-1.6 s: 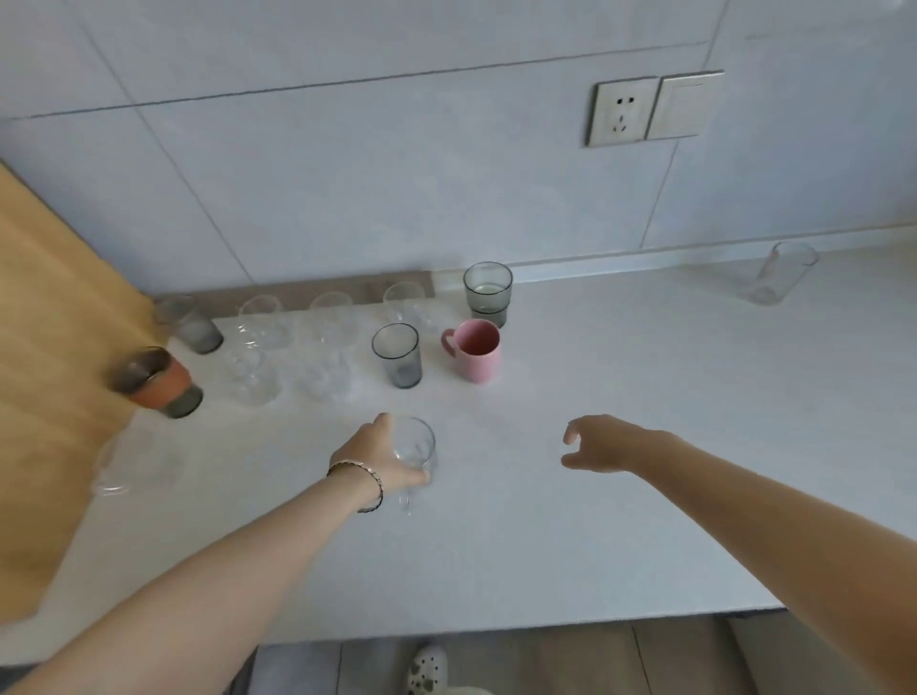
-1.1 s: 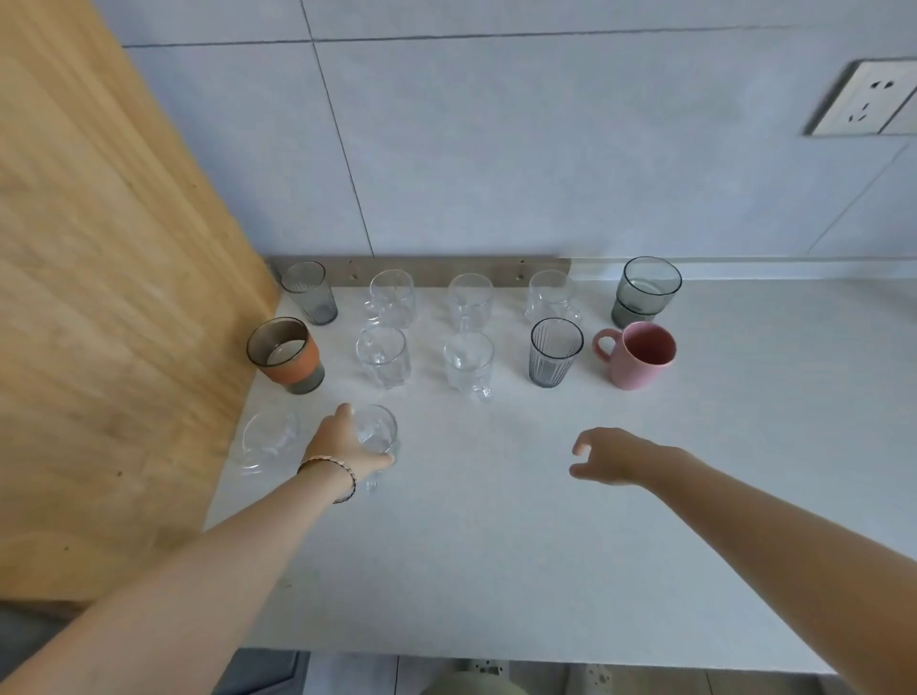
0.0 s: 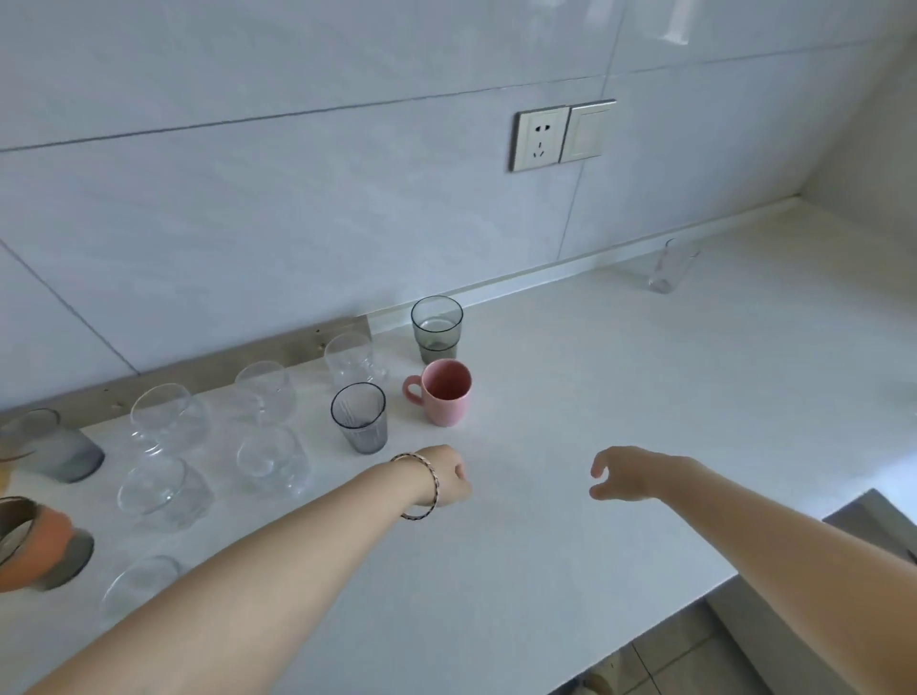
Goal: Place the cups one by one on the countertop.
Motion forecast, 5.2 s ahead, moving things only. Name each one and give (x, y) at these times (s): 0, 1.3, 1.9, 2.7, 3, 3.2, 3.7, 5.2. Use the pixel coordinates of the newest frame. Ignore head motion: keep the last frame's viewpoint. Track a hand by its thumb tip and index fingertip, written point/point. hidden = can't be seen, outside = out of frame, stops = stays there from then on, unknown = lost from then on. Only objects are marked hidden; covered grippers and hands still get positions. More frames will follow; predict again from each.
glass with red print: (672, 265) (667, 267) (616, 357) (304, 519) (290, 535) stops
left hand: (455, 484)/(455, 492) (594, 328)/(589, 338) (522, 428)/(530, 418) (249, 679)/(245, 684) (273, 668)/(278, 672) (326, 635)/(331, 638) (593, 474)/(599, 482) (755, 421)/(767, 427)
right hand: (591, 484)/(592, 464) (665, 270)/(674, 247) (626, 370)/(604, 333) (299, 557)/(298, 486) (294, 565)/(291, 496) (378, 561)/(367, 515) (744, 488)/(735, 468) outside

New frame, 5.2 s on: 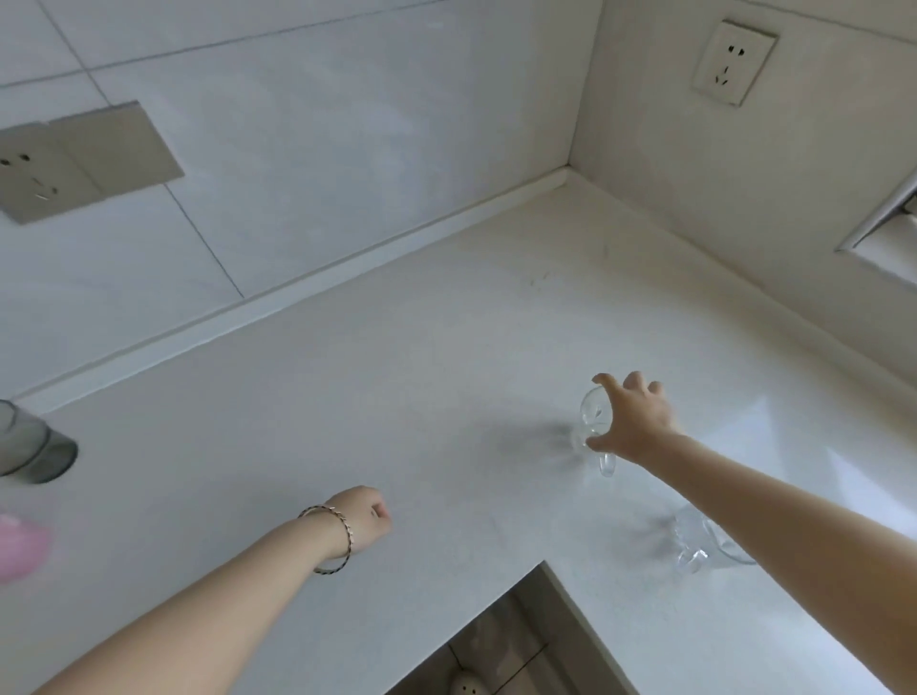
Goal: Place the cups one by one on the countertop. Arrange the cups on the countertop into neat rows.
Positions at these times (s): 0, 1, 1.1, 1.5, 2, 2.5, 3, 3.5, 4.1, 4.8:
greenish clear glass mug: (598, 423) outside outside outside stops
wide clear glass mug: (709, 539) (709, 539) (709, 539) (709, 539) (709, 539) (709, 539) (659, 511) (284, 538) outside outside
left hand: (383, 512)/(387, 523) outside outside outside (75, 667)/(79, 677) (423, 533)/(421, 545) (428, 523)/(430, 532) (140, 658)/(123, 672) outside outside
right hand: (586, 440)/(593, 379) outside outside outside (233, 626)/(260, 590) (625, 509)/(636, 463) (652, 527)/(648, 469) (276, 570)/(270, 491) outside outside

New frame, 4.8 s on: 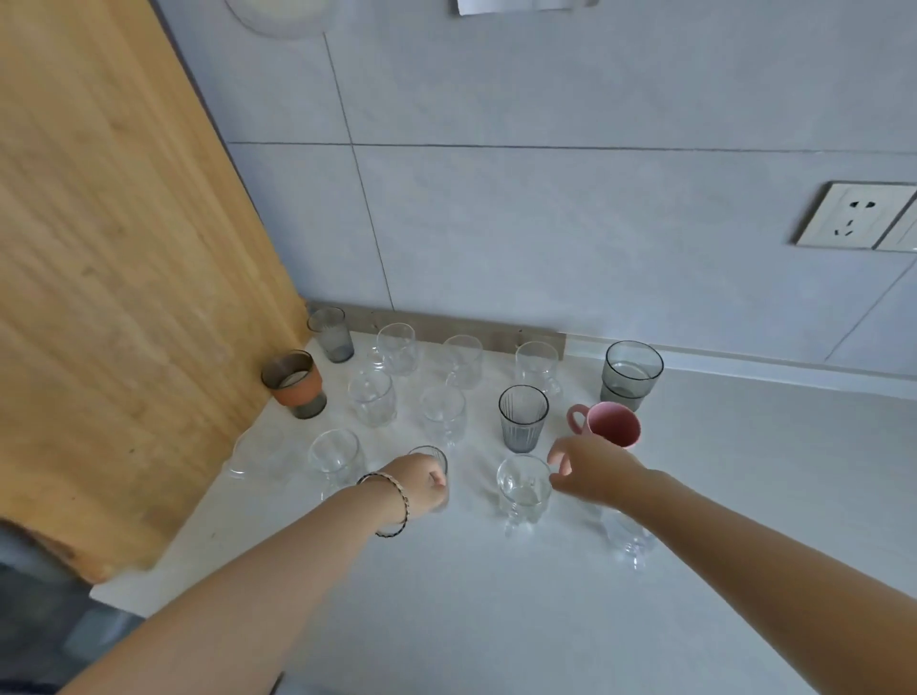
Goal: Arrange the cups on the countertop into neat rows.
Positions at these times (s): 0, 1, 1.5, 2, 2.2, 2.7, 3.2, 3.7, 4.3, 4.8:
small clear glass mug: (397, 348) (397, 348) (386, 335) (380, 329) (383, 325) (386, 333) stops
small clear glass mug: (463, 360) (463, 360) (463, 360) (463, 360) (460, 356) (455, 348) (445, 346) (445, 344) (458, 344) (459, 341)
small clear glass mug: (537, 365) (537, 365) (537, 365) (537, 365) (537, 365) (537, 365) (537, 365) (537, 365) (531, 359) (512, 349)
left hand: (439, 483)/(446, 490) (334, 332)/(318, 296) (346, 327)/(332, 301) (347, 329)/(329, 293) (380, 340)/(378, 295) (394, 345)/(397, 316) (396, 346)/(396, 319) (401, 345)/(395, 316) (461, 353)/(455, 325) (461, 350)/(460, 318)
right hand: (553, 472)/(548, 457) (363, 328)/(420, 325) (374, 358)/(399, 313) (374, 355)/(400, 307) (414, 342)/(441, 296) (442, 363)/(467, 324) (431, 356)/(460, 319) (426, 361)/(467, 317) (504, 364)/(561, 349) (504, 370)/(524, 327)

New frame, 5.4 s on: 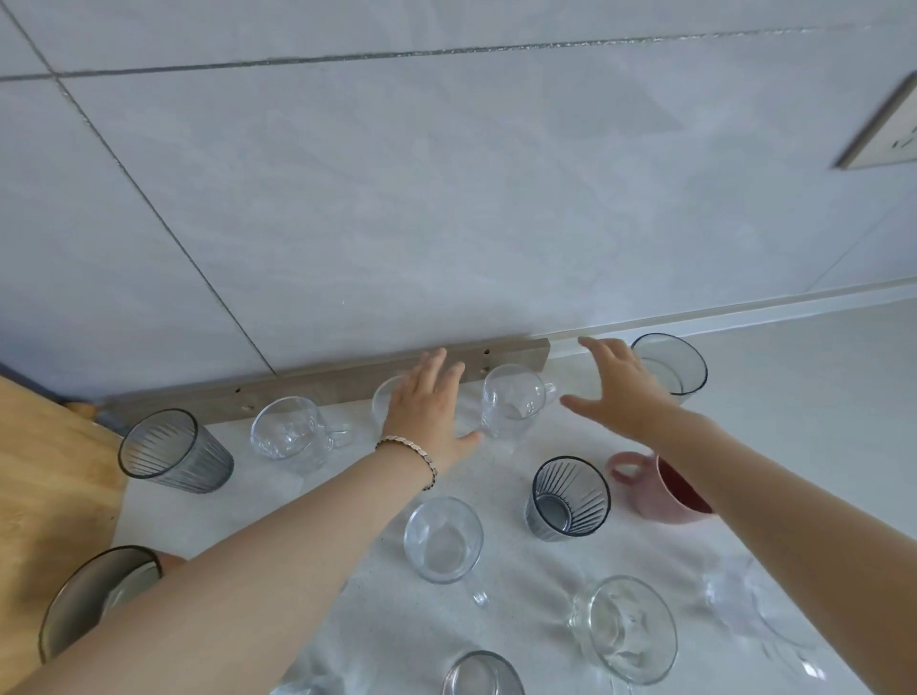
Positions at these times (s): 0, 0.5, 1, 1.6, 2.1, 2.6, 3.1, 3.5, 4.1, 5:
smoky green tumbler: (668, 368) (642, 379) (616, 377) (624, 379) stops
glass with orange sleeve: (103, 596) (103, 596) (103, 596) (103, 596) (120, 603) (149, 578) (158, 571) (149, 584) stops
clear patterned glass mug: (305, 557) (305, 557) (305, 557) (305, 557) (292, 577) (291, 568) (271, 566) (287, 563) (296, 549) (282, 558)
plain clear glass mug: (443, 539) (443, 539) (443, 539) (443, 539) (443, 539) (443, 539) (443, 539) (444, 537) (421, 514) (429, 516)
left hand: (481, 424)/(457, 353) (541, 412)/(503, 352) (545, 410)/(508, 350) (269, 556)/(264, 511) (172, 606)/(92, 540) (194, 591)/(123, 527) (196, 601)/(122, 531) (312, 590)/(280, 493) (311, 572)/(291, 495) (450, 539)/(413, 465)
right hand: (558, 399)/(580, 331) (637, 394)/(679, 337) (606, 396)/(656, 339) (395, 556)/(384, 518) (283, 613)/(299, 512) (285, 617)/(314, 506) (251, 625)/(297, 502) (395, 578)/(471, 484) (396, 559)/(419, 460) (542, 534)/(570, 446)

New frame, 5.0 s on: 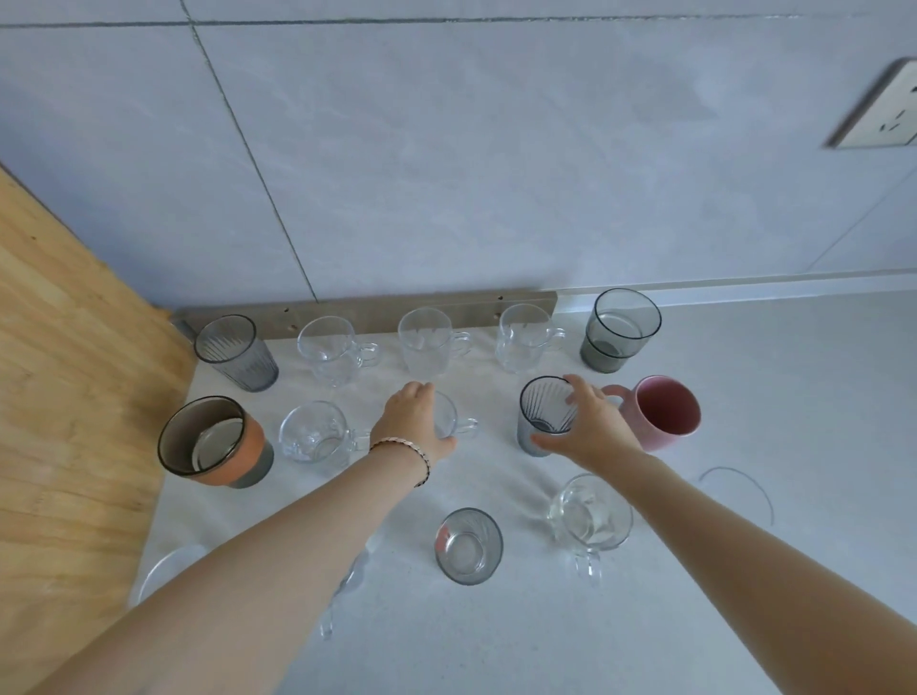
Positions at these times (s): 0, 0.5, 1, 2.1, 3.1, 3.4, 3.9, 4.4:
clear faceted glass mug: (348, 570) (348, 570) (348, 570) (348, 570) (348, 570) (348, 570) (327, 550) (326, 548)
pink mug: (659, 411) (659, 411) (644, 417) (639, 413) (647, 416) stops
left hand: (454, 435)/(429, 377) (474, 427)/(443, 364) (556, 441)/(541, 367) (560, 440)/(537, 369) (344, 489)/(351, 445) (280, 507)/(282, 464) (211, 625)/(194, 527) (209, 551)/(158, 587)
right hand: (530, 437)/(563, 374) (540, 446)/(581, 369) (627, 418)/(646, 381) (623, 431)/(655, 376) (517, 424)/(563, 387) (500, 434)/(550, 376) (287, 607)/(311, 507) (279, 598)/(320, 498)

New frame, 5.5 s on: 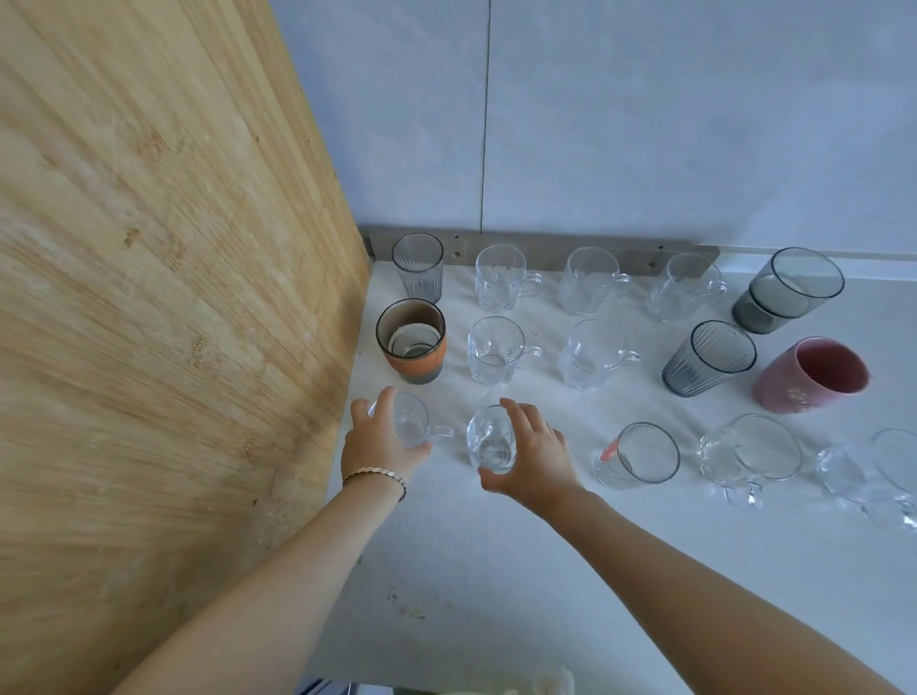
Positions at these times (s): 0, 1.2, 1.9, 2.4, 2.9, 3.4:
glass with red print: (638, 456) (633, 450) (617, 432) stops
greenish clear glass mug: (748, 453) (748, 453) (750, 448) (713, 448) (725, 454) (734, 452)
left hand: (430, 442)/(396, 394) (578, 461)/(575, 377) (643, 460)/(600, 379) (647, 462)/(612, 394) (704, 462)/(665, 380) (752, 482)/(727, 410)
right hand: (475, 469)/(500, 395) (623, 479)/(642, 410) (730, 469)/(787, 420) (699, 477)/(721, 406) (745, 483)/(781, 404) (857, 482)/(890, 422)

